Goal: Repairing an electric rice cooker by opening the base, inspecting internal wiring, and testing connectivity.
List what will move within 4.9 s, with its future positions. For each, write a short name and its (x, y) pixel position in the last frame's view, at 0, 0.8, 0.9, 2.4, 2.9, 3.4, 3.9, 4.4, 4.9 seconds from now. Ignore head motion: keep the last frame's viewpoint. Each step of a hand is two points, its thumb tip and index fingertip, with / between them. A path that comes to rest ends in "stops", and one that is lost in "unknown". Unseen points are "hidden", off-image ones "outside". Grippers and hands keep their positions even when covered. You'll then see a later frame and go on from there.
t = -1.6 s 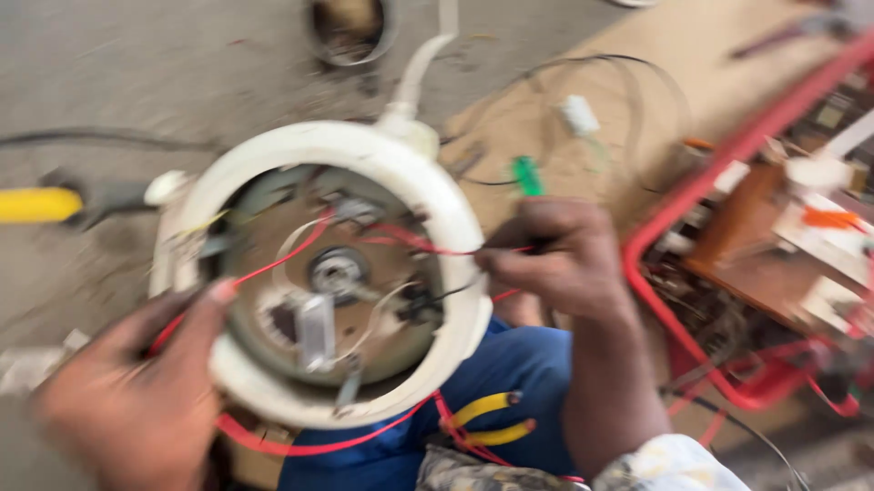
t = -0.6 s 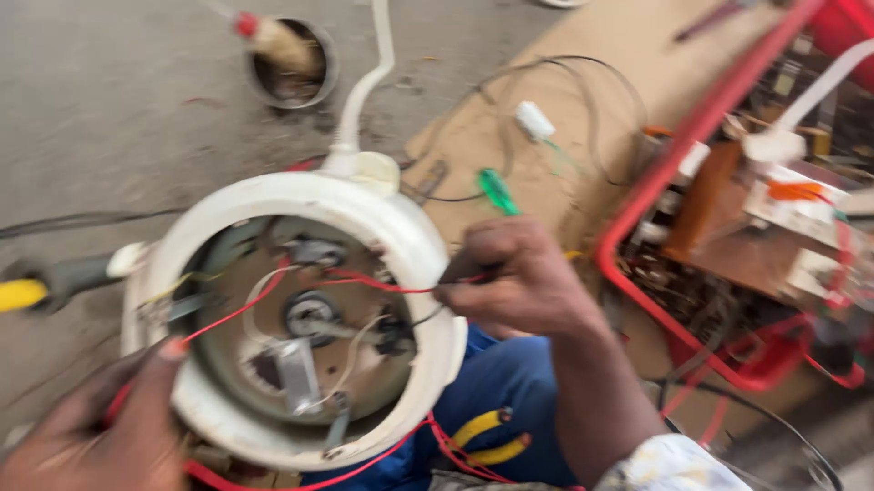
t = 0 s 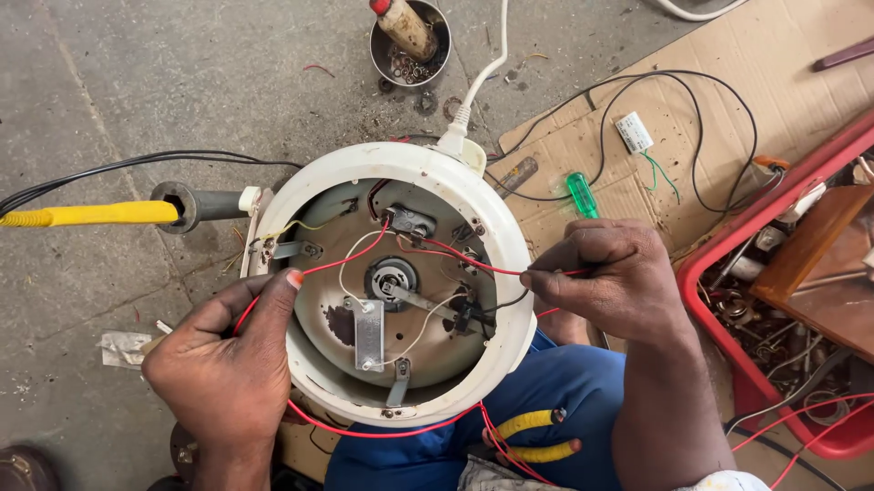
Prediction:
red test lead: (300, 276) (304, 296) (304, 298) (312, 291) (314, 293) (320, 301) (305, 351) (312, 374) (336, 402)
red test lead: (516, 273) (519, 276) (519, 277) (515, 292) (509, 290) (511, 306) (511, 314) (516, 319) (536, 346)
left hand: (285, 278)/(268, 271) (288, 302)/(276, 293) (289, 305)/(276, 297) (298, 294)/(284, 285) (300, 296)/(286, 288) (303, 310)/(293, 302) (287, 362)/(278, 350) (295, 387)/(287, 374) (326, 415)/(324, 393)
right hand: (534, 285)/(537, 271) (537, 287)/(538, 273) (537, 287)/(538, 273) (527, 303)/(530, 290) (521, 302)/(522, 289) (522, 317)/(533, 311) (521, 322)/(532, 320) (530, 332)/(537, 323) (561, 358)/(556, 352)

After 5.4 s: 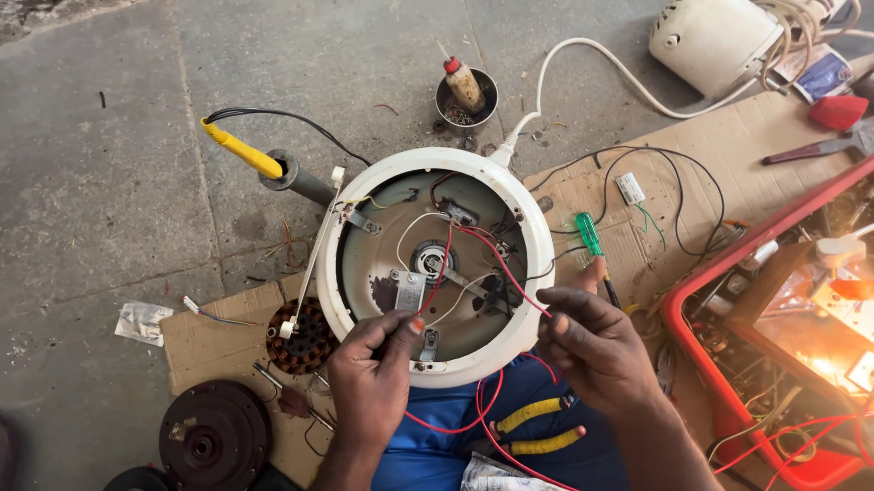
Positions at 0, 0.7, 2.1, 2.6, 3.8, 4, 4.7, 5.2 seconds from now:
red test lead: (421, 315) (403, 243) (400, 273) (423, 254) (420, 252) stops
red test lead: (544, 311) (592, 269) (579, 318) (567, 306) (540, 296) (527, 289) (515, 282) (514, 284)
left hand: (414, 324)/(411, 314) (402, 251)/(412, 245) (396, 279)/(401, 282) (419, 256)/(422, 267) (416, 255)/(416, 264) (416, 255)/(416, 262) (412, 252)/(411, 259) (410, 251)/(408, 260)
right hand: (565, 321)/(548, 303) (617, 285)/(605, 289) (606, 321)/(597, 323) (585, 316)/(585, 313) (552, 306)/(557, 300) (539, 299)/(544, 296) (524, 292)/(531, 291) (521, 298)/(529, 294)

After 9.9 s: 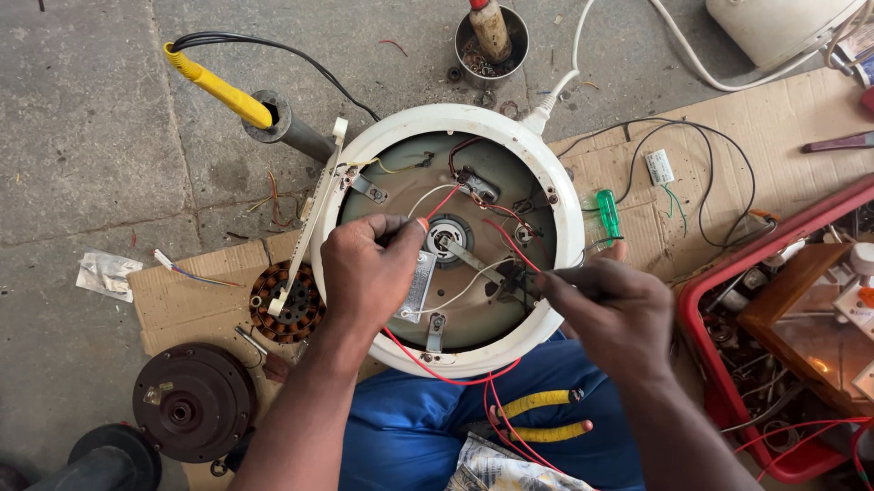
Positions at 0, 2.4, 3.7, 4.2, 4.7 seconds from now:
white rice cooker: (447, 239) (447, 239) (448, 262) stops
red test lead: (427, 218) (408, 470) hidden hidden hidden
red test lead: (535, 269) (590, 333) hidden hidden hidden
left hand: (421, 224)/(415, 231) (317, 430)/(296, 419) (365, 337)/(306, 302) (370, 337)/(307, 297) (371, 334)/(310, 296)
right hand: (550, 285)/(557, 283) (820, 395)/(804, 382) (508, 336)/(536, 287) (516, 307)/(525, 274) (510, 296)/(511, 286)

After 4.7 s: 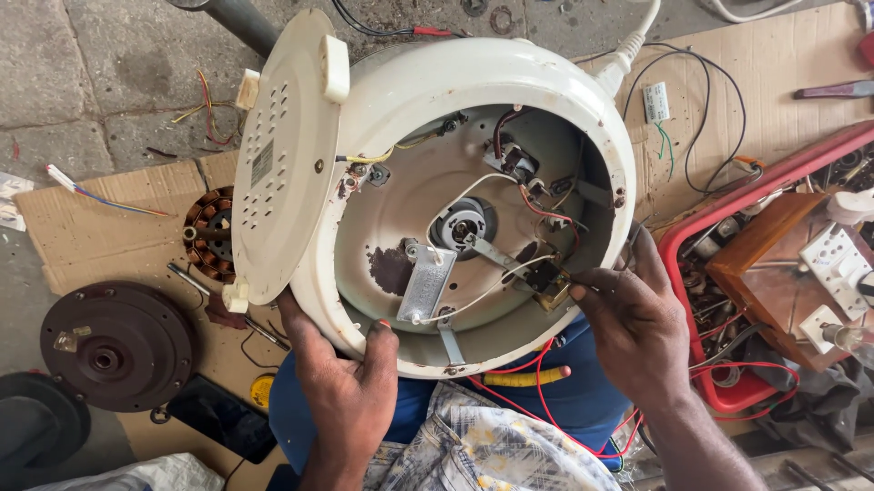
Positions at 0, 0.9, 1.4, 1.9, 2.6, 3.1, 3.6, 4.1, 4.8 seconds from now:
white rice cooker: (462, 207) (464, 209) (461, 207) (459, 209) (456, 208) (460, 204) (461, 207) (461, 207) (448, 246)
left hand: (380, 330)/(285, 276) (385, 333)/(285, 282) (383, 333)/(285, 282) (369, 322)/(279, 260) (373, 317)/(299, 253) (368, 310)/(286, 250) (369, 308)/(289, 250) (371, 306)/(289, 251) (530, 319)/(511, 273)
right hand: (575, 290)/(577, 277) (575, 290)/(564, 267) (575, 288)/(577, 269) (596, 312)/(594, 291) (591, 279)/(592, 257) (603, 284)/(603, 266) (597, 289)/(580, 275) (627, 299)/(636, 299) (594, 265)/(582, 230)

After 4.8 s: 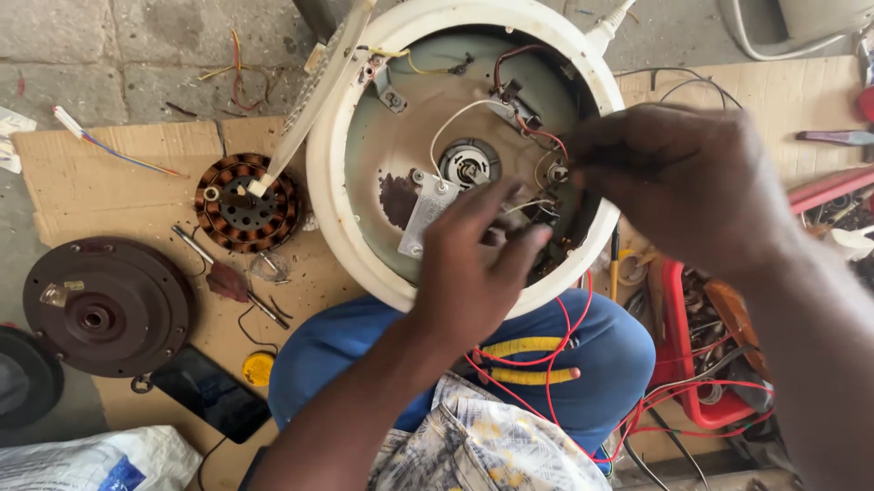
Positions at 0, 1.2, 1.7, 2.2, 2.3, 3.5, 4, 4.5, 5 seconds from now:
left hand: (530, 227)/(517, 184) (571, 186)/(557, 177) (566, 185)/(551, 175) (566, 187)/(550, 177) (566, 187)/(551, 177) (553, 177)/(542, 182) (552, 177)/(540, 181) (557, 176)/(543, 176) (562, 179)/(547, 174)
right hand: (588, 173)/(579, 144) (570, 227)/(576, 215) (579, 233)/(577, 216) (574, 234)/(572, 215) (574, 235)/(574, 217) (596, 218)/(592, 203) (586, 219)/(587, 201) (572, 227)/(570, 208) (577, 226)/(576, 205)

